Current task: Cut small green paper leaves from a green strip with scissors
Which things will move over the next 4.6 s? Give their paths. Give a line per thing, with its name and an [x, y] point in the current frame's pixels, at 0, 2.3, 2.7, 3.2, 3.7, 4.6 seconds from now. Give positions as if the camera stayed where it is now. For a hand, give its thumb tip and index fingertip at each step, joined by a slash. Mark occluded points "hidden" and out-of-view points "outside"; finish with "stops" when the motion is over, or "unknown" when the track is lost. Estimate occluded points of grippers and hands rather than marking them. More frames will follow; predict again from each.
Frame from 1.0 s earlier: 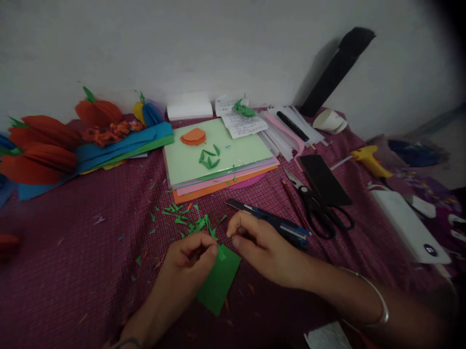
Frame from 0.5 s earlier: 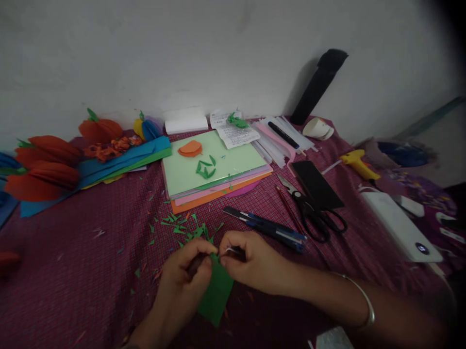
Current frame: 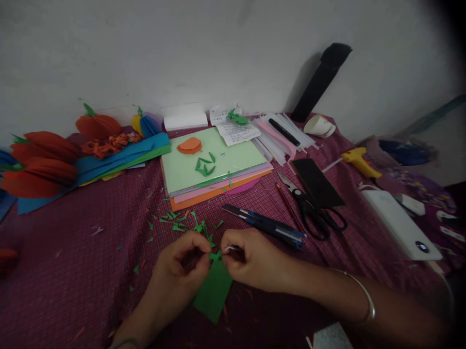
white plastic floss pick: [231, 248] hidden hidden [221, 229] [219, 233] [214, 243]
left hand: [207, 255]/[208, 256] [121, 220]/[131, 231] [175, 241]/[177, 248] [196, 237]/[201, 239] [195, 241]/[191, 247] [213, 251]/[208, 258]
right hand: [231, 258]/[229, 261] [240, 113]/[238, 117] [229, 204]/[223, 209] [224, 230]/[217, 229] [220, 238]/[213, 238] [212, 243]/[208, 241]

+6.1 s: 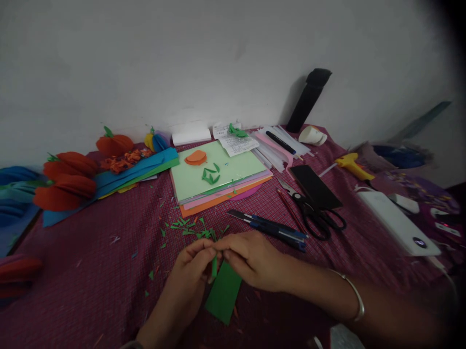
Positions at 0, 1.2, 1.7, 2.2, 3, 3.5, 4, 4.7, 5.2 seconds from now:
white plastic floss pick: hidden [227, 254] hidden hidden hidden hidden hidden [228, 251] [246, 279]
small green paper strip: [215, 266] [218, 263] [221, 270] [216, 269] [224, 260] [224, 260] [226, 262] [222, 253] [227, 256]
right hand: [226, 255]/[213, 255] [225, 253]/[222, 255] [229, 258]/[227, 264] [228, 259]/[223, 262] [234, 255]/[234, 265] [235, 257]/[231, 266] [233, 257]/[232, 264] [232, 245]/[227, 254] [229, 258]/[231, 256]

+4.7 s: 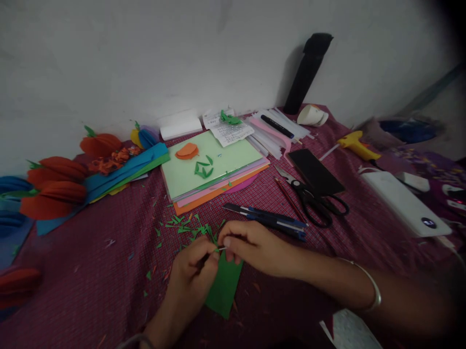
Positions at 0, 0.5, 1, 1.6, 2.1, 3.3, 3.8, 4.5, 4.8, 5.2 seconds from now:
white plastic floss pick: [222, 249] [241, 276] [232, 273] [219, 252] [217, 245] [220, 251] hidden hidden hidden hidden
small green paper strip: [216, 251] [221, 254] [225, 268] [209, 259] [213, 253] [217, 263] [211, 267] [219, 255] [222, 264] [221, 261]
left hand: [217, 253]/[219, 271] [217, 256]/[217, 274] [222, 256]/[217, 273] [207, 248]/[203, 265] [210, 244]/[210, 263] [218, 253]/[215, 270] [216, 258]/[215, 272] [219, 253]/[214, 269] stops
right hand: [225, 242]/[221, 252] [224, 256]/[225, 254] [231, 256]/[229, 259] [225, 259]/[229, 263] [224, 252]/[231, 267] [226, 252]/[217, 255] [226, 255]/[217, 260] [228, 252]/[225, 260] [226, 258]/[228, 261] [228, 254]/[224, 258]

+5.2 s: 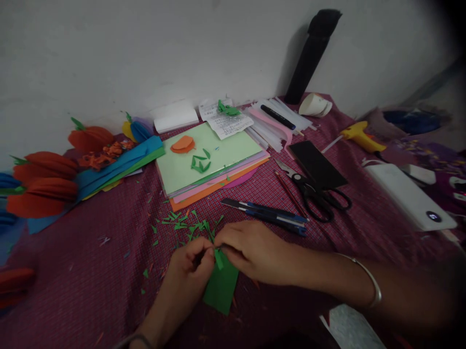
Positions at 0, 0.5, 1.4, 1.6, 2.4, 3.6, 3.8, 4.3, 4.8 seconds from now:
small green paper strip: [218, 259] [220, 256] [220, 255] [221, 258] [223, 263] [220, 264] [221, 265] [219, 270] [208, 251]
left hand: [216, 251]/[211, 268] [223, 252]/[219, 266] [217, 249]/[213, 269] [218, 251]/[211, 271] [223, 259]/[216, 273] [218, 255]/[213, 274] [222, 259]/[217, 275] [218, 263]/[218, 271] [205, 247]/[207, 259]
right hand: [226, 251]/[222, 255] [229, 248]/[226, 256] [226, 246]/[218, 251] [228, 248]/[219, 254] [228, 254]/[223, 259] [227, 255]/[223, 263] [227, 258]/[225, 262] [225, 262]/[227, 271] [220, 260]/[224, 253]

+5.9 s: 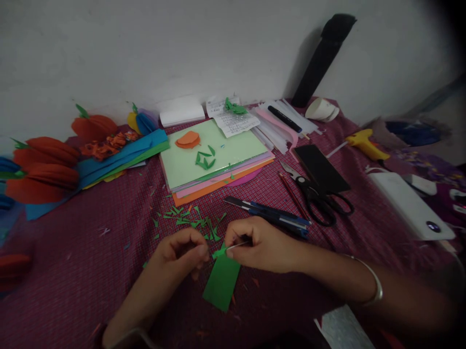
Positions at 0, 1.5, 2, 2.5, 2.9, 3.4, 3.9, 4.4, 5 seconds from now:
green paper rectangle: [221, 281] [221, 281] [221, 281] [221, 281] [221, 281] [221, 281] [221, 281] [221, 281] [198, 259]
white plastic floss pick: [234, 246] [233, 246] [234, 244] [233, 237] [232, 237] [237, 228] [242, 218] [233, 235] [232, 234]
small green paper strip: [219, 253] [216, 251] [218, 249] [218, 240] [218, 240] [260, 184] hidden hidden hidden
left hand: [211, 249]/[208, 255] [215, 257]/[208, 256] [216, 256]/[211, 252] [205, 238]/[208, 252] [201, 240]/[196, 257] [121, 217]/[124, 245] [194, 254]/[193, 255] [238, 284]/[244, 252] [228, 278]/[226, 283]
right hand: [229, 254]/[234, 256] [232, 253]/[233, 257] [233, 249]/[236, 254] [232, 240]/[236, 245] [230, 242]/[235, 245] [256, 194]/[260, 200] [238, 222]/[238, 227] [233, 237]/[228, 244] [227, 234]/[229, 243]

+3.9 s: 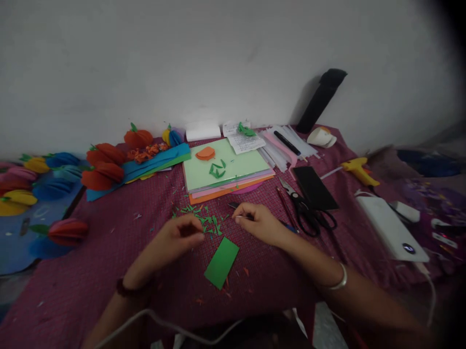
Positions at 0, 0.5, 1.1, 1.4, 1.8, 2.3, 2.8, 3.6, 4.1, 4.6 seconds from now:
green paper rectangle: [221, 263] [221, 263] [205, 241] [197, 229] [212, 247] [205, 219] [198, 213] [190, 216] [186, 213] [182, 215]
white plastic floss pick: [240, 216] [233, 231] [233, 229] hidden hidden hidden hidden [230, 236] stops
left hand: [203, 237]/[202, 237] [232, 269]/[239, 246] [225, 260]/[223, 263] [193, 220]/[189, 224] [172, 243]/[161, 232] [204, 207]/[209, 206] [196, 209]/[206, 201] [195, 211]/[195, 204] [190, 212]/[188, 203] [189, 211]/[188, 206]
right hand: [237, 220]/[236, 224] [232, 232]/[228, 237] [227, 229]/[228, 236] [220, 214]/[218, 217] [229, 249]/[236, 248] [216, 219]/[222, 222] [202, 203]/[201, 198] [222, 223]/[219, 226] [281, 221]/[275, 218] [282, 217]/[278, 205]

